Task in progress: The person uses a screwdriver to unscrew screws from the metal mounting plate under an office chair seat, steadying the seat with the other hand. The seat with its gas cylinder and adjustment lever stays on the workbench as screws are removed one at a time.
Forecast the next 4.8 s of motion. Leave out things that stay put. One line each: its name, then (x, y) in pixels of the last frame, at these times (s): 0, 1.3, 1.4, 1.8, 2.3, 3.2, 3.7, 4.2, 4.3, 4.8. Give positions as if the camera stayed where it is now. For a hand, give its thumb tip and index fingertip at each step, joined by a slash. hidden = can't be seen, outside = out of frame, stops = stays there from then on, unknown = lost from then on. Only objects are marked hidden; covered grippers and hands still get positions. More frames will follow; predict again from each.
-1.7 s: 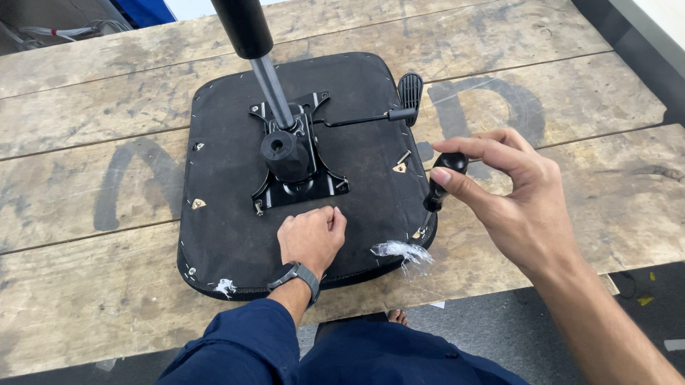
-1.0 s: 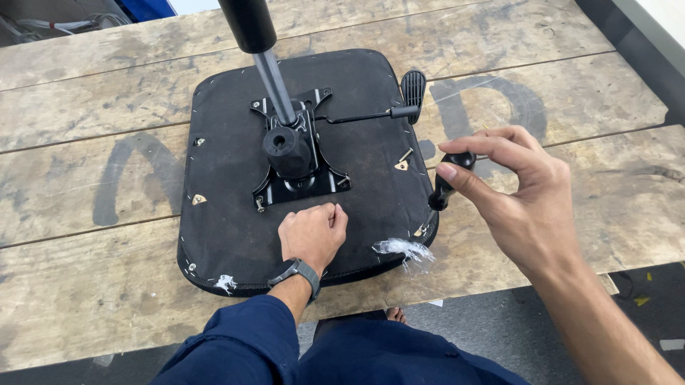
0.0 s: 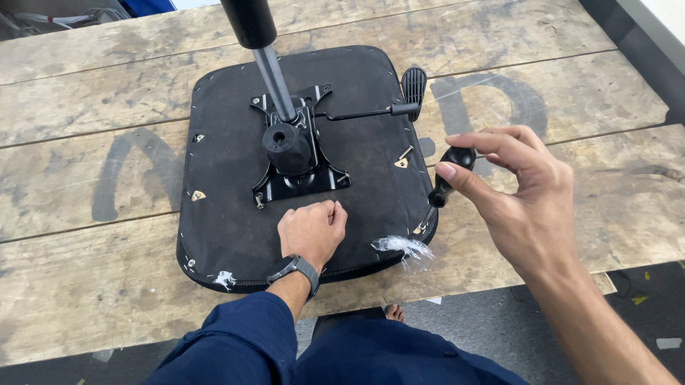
right hand: (442, 172)/(452, 147) (453, 169)/(452, 148) (458, 171)/(451, 148) (452, 169)/(457, 143) (445, 166)/(447, 141) (451, 164)/(453, 139) (445, 177)/(458, 156) (444, 170)/(458, 146) (444, 172)/(456, 148) (444, 164)/(452, 138)

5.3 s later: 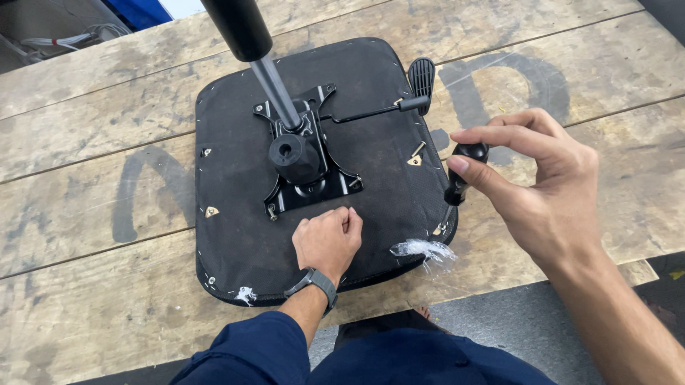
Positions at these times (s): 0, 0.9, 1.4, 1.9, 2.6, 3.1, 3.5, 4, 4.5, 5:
black-handled screwdriver: (460, 180) (471, 176) (474, 174) (472, 178) (450, 180) (447, 175) (447, 181) (453, 181) (457, 183) (458, 179)
right hand: (454, 167)/(462, 140) (468, 157)/(479, 133) (480, 154)/(481, 128) (470, 156)/(479, 140) (444, 167)/(452, 145) (448, 158)/(447, 135) (436, 166)/(443, 141) (446, 166)/(453, 142) (442, 166)/(452, 141) (467, 156)/(462, 132)

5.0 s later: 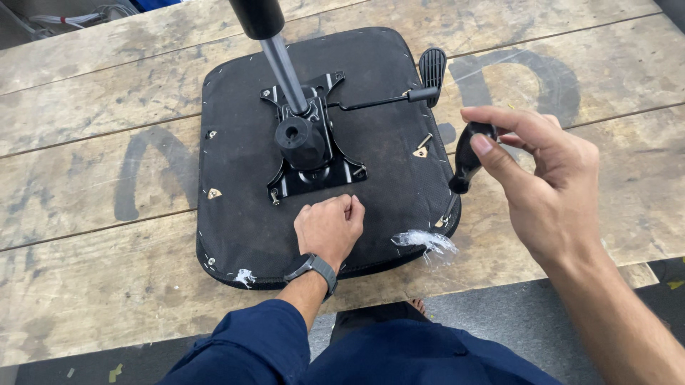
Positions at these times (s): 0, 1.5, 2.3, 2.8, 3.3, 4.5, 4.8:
black-handled screwdriver: (467, 167) (484, 168) (471, 170) stops
right hand: (477, 144)/(473, 119) (495, 149)/(504, 123) (477, 154)/(476, 125) (469, 151)/(473, 127) (477, 142)/(479, 112) (473, 144)/(478, 125) (489, 142)/(477, 125)

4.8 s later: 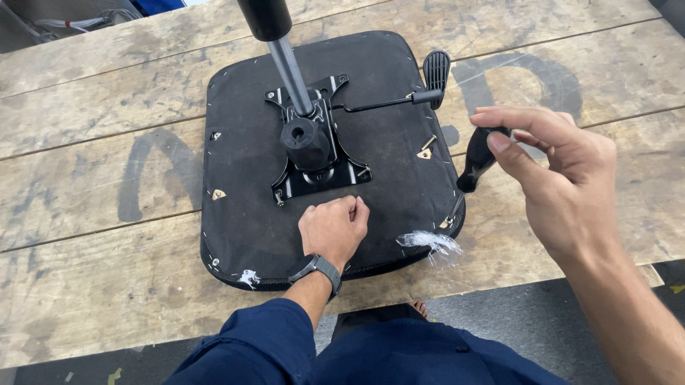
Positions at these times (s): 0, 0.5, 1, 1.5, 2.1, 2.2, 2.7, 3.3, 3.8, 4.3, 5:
right hand: (495, 143)/(483, 125) (488, 140)/(503, 112) (478, 141)/(481, 122) (476, 142)/(471, 121) (468, 144)/(472, 124) (473, 139)/(471, 121) (467, 146)/(474, 127) (465, 142)/(471, 124) (468, 146)/(480, 126) (489, 139)/(484, 113) (479, 144)/(487, 124)

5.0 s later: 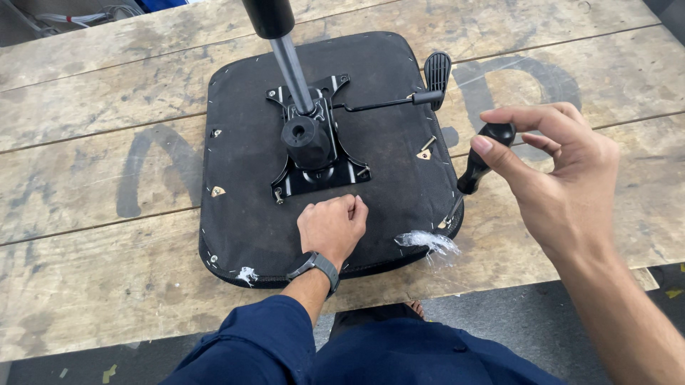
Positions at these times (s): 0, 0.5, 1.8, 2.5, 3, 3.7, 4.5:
right hand: (480, 144)/(488, 124) (497, 131)/(498, 107) (490, 129)/(500, 120) (500, 134)/(488, 106) (479, 136)/(488, 116) (500, 129)/(493, 100) (478, 138)/(486, 114)

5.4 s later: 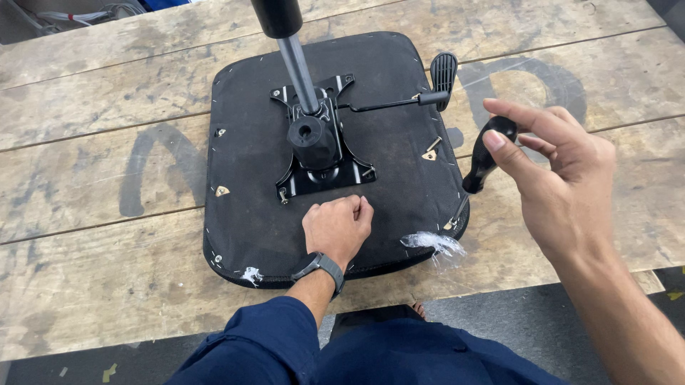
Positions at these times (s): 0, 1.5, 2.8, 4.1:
right hand: (489, 138)/(491, 110) (479, 136)/(488, 115) (485, 137)/(491, 106) (503, 128)/(496, 103)

